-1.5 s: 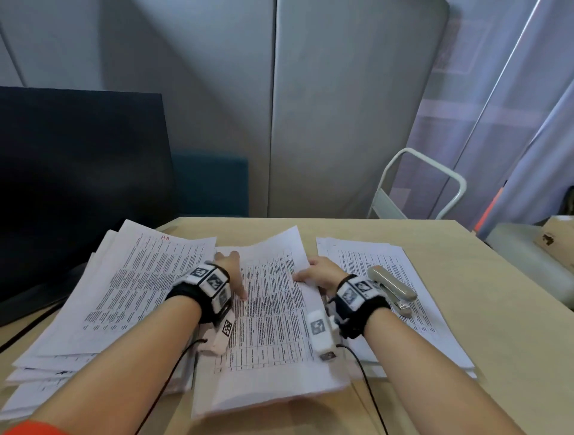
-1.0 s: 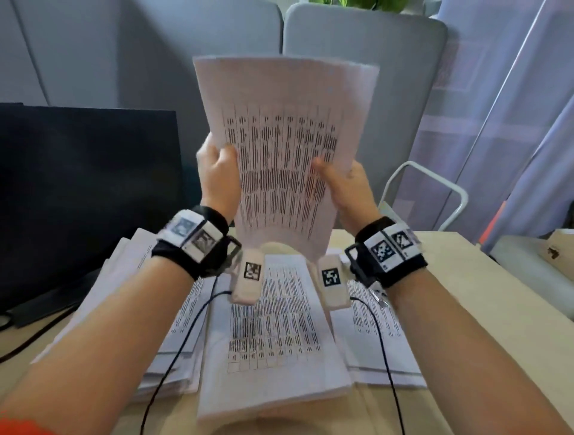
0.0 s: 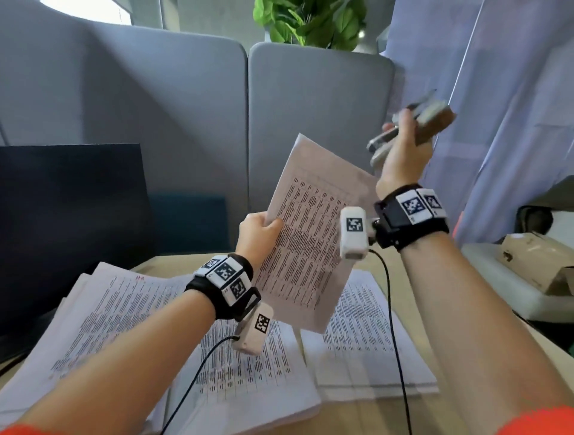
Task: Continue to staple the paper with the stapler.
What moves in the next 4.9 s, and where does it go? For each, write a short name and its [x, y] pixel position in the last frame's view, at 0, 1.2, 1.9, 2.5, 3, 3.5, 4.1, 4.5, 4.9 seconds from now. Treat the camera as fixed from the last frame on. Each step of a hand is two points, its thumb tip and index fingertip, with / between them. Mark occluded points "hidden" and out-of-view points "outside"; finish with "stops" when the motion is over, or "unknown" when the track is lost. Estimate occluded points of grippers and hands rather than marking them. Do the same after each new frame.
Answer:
grey metal stapler: [413, 132] [339, 295] [345, 313] [345, 313] [345, 313] [345, 313] [345, 313] [351, 279] [356, 246]
set of printed sheets: [309, 235] [334, 329] stops
set of printed sheets: [247, 363] [247, 363] [247, 363] [247, 363] [231, 345] [228, 341] [216, 215] [236, 239] [277, 235]
left hand: [276, 219]/[283, 228] [307, 287]/[296, 273] [218, 334]/[215, 303] [217, 334]/[215, 307] [217, 335]/[215, 306] [215, 334]/[215, 308] [191, 198]/[205, 187] [204, 242]/[214, 236] [241, 222]/[247, 233]
right hand: [398, 115]/[397, 121] [331, 292]/[338, 291] [257, 304]/[269, 300] [258, 309]/[274, 296] [266, 309]/[271, 303] [268, 305]/[265, 292] [271, 200]/[268, 193] [308, 296]/[314, 282] [344, 243]/[357, 253]

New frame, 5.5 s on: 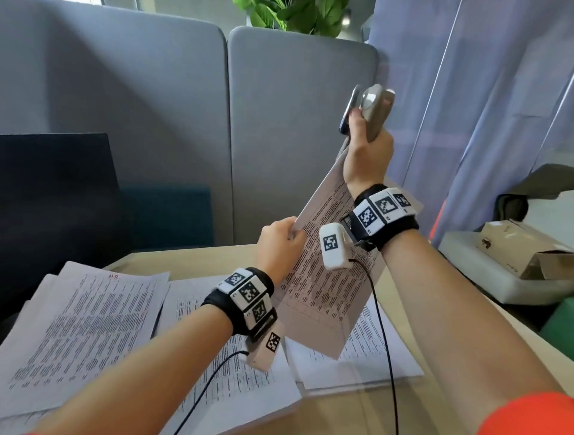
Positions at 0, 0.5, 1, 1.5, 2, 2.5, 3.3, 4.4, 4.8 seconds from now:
grey metal stapler: [367, 112] [345, 197] [334, 255] [325, 303] [325, 303] [325, 303] hidden [341, 113] [347, 124]
set of printed sheets: [336, 260] [339, 299] [317, 321] stops
set of printed sheets: [233, 359] [233, 359] [233, 359] [233, 359] [218, 349] [218, 345] [206, 222] [310, 266] [328, 270]
left hand: [295, 230]/[295, 243] [302, 283]/[311, 279] [216, 315]/[205, 293] [210, 330]/[196, 294] [211, 332]/[194, 297] [210, 332]/[194, 298] [172, 213]/[185, 207] [283, 234]/[288, 248] [297, 237]/[302, 249]
right hand: [355, 109]/[344, 132] [335, 186]/[333, 203] [286, 270]/[296, 279] [239, 294]/[258, 281] [243, 293]/[256, 278] [245, 288]/[244, 289] [246, 216]/[243, 208] [326, 117]/[340, 112] [336, 124]/[331, 131]

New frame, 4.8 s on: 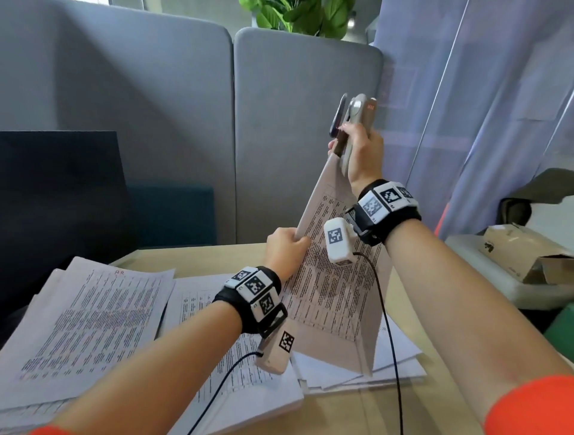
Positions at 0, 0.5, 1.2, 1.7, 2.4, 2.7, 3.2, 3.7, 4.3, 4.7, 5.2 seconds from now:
grey metal stapler: [354, 126] [352, 140] [322, 239] [305, 295] [305, 295] [305, 295] [305, 295] [305, 295] [305, 295] [305, 295] [319, 265]
set of printed sheets: [334, 269] [347, 290] [332, 319] stops
set of printed sheets: [233, 363] [233, 363] [233, 363] [233, 363] [233, 363] [233, 363] [233, 363] [233, 363] [226, 345] [224, 343] [217, 302]
left hand: [303, 236]/[307, 248] [321, 251]/[318, 261] [206, 324]/[207, 289] [199, 338]/[211, 295] [200, 327]/[215, 278] [198, 326]/[214, 277] [199, 325]/[214, 276] [199, 333]/[213, 280] [201, 318]/[199, 301] [203, 332]/[201, 310] [190, 258]/[176, 255]
right hand: [344, 125]/[338, 132] [342, 133]/[338, 142] [263, 266]/[268, 269] [249, 286]/[254, 271] [258, 279]/[254, 265] [259, 278]/[253, 264] [259, 272]/[254, 260] [259, 274]/[253, 264] [244, 286]/[254, 291] [239, 291]/[248, 292] [250, 273]/[244, 266]

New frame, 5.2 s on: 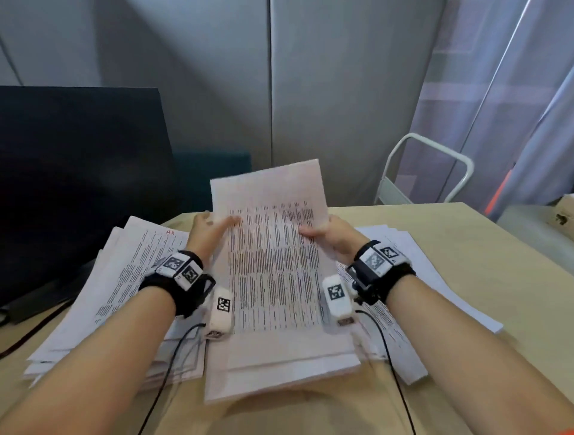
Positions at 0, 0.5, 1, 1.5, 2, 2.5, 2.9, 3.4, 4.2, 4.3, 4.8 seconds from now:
grey metal stapler: [384, 227] [397, 199] [409, 173] [452, 22] [448, 111] [401, 215] [378, 267] stops
set of printed sheets: [274, 260] [283, 189] [317, 200] [405, 219] [415, 265] [389, 278] stops
set of printed sheets: hidden [283, 325] [283, 325] [283, 325] [283, 325] [283, 325] [283, 325] [278, 307] stops
left hand: [239, 218]/[224, 216] [242, 194]/[246, 191] [266, 181]/[275, 183] [348, 177]/[359, 179] [356, 232]/[361, 223] [260, 276]/[259, 249] [254, 288]/[261, 252] [253, 290]/[256, 243] [294, 239]/[276, 244] [291, 238]/[275, 245] [273, 232]/[273, 246]
right hand: [300, 235]/[293, 227] [306, 227]/[311, 223] [390, 171]/[404, 178] [404, 41]/[399, 57] [426, 90]/[414, 114] [346, 231]/[356, 227] [292, 252]/[302, 250] [296, 251]/[296, 235] [300, 251]/[289, 243] [299, 252]/[288, 244] [285, 260]/[290, 254]

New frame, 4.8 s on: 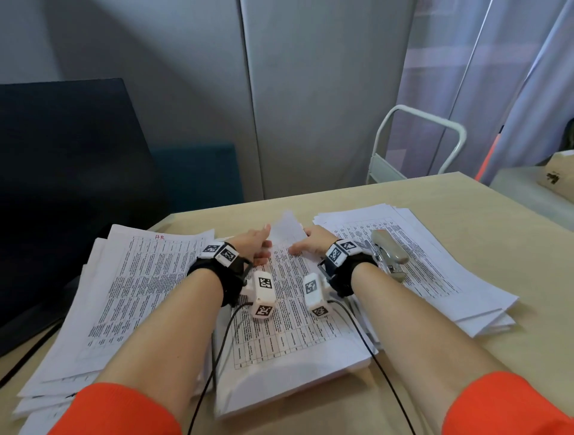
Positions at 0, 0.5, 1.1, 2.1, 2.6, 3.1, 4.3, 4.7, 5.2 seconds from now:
grey metal stapler: [389, 250] [389, 250] hidden outside outside [385, 171] [403, 237] stops
set of printed sheets: [287, 307] [258, 224] [273, 176] [462, 192] [486, 202] [453, 275] [443, 275] stops
set of printed sheets: hidden [296, 336] [296, 336] [296, 336] [296, 336] [296, 336] [291, 311] stops
left hand: [269, 225]/[271, 240] [214, 186]/[219, 183] [218, 177]/[224, 171] [331, 162]/[339, 162] [350, 168]/[357, 171] [355, 243]/[359, 242] [315, 248]/[290, 258] [313, 248]/[287, 265] [302, 254]/[289, 265]
right hand: [286, 254]/[290, 247] [300, 181]/[296, 177] [334, 228]/[343, 214] outside outside/[413, 41] [361, 150]/[373, 173] [332, 255]/[310, 245] [326, 255]/[312, 246] [327, 251]/[314, 236]

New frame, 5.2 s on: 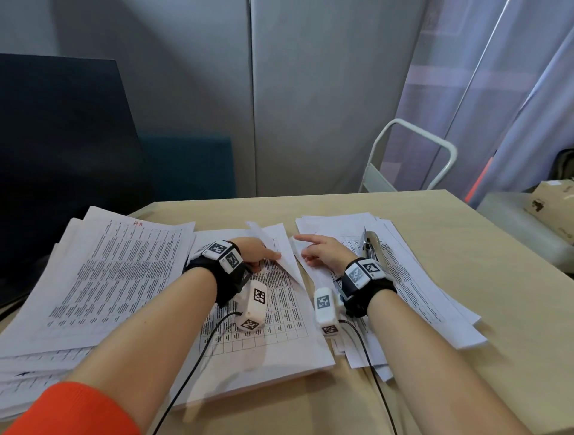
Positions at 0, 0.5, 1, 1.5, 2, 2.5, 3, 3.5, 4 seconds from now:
grey metal stapler: [373, 248] [373, 248] [373, 245] [373, 242] outside outside [497, 24] [369, 251] [369, 251]
set of printed sheets: [256, 309] [249, 282] [237, 182] [278, 186] [354, 185] [435, 194] [429, 245] [401, 295] [401, 295]
set of printed sheets: hidden hidden [251, 326] [251, 326] [251, 326] [251, 326] [251, 326] [251, 326] [260, 305]
left hand: [279, 254]/[265, 264] [225, 212]/[212, 223] [202, 164]/[210, 156] [232, 162]/[236, 172] [291, 146]/[289, 160] [328, 136]/[322, 151] [343, 196]/[349, 198] [283, 255]/[265, 254] [299, 251]/[267, 258]
right hand: [303, 254]/[293, 238] [285, 241]/[277, 237] [285, 185]/[279, 178] [361, 230]/[367, 252] [410, 7]/outside outside/[396, 0] [470, 22]/[446, 51] [343, 221]/[355, 230] [305, 263]/[289, 253]

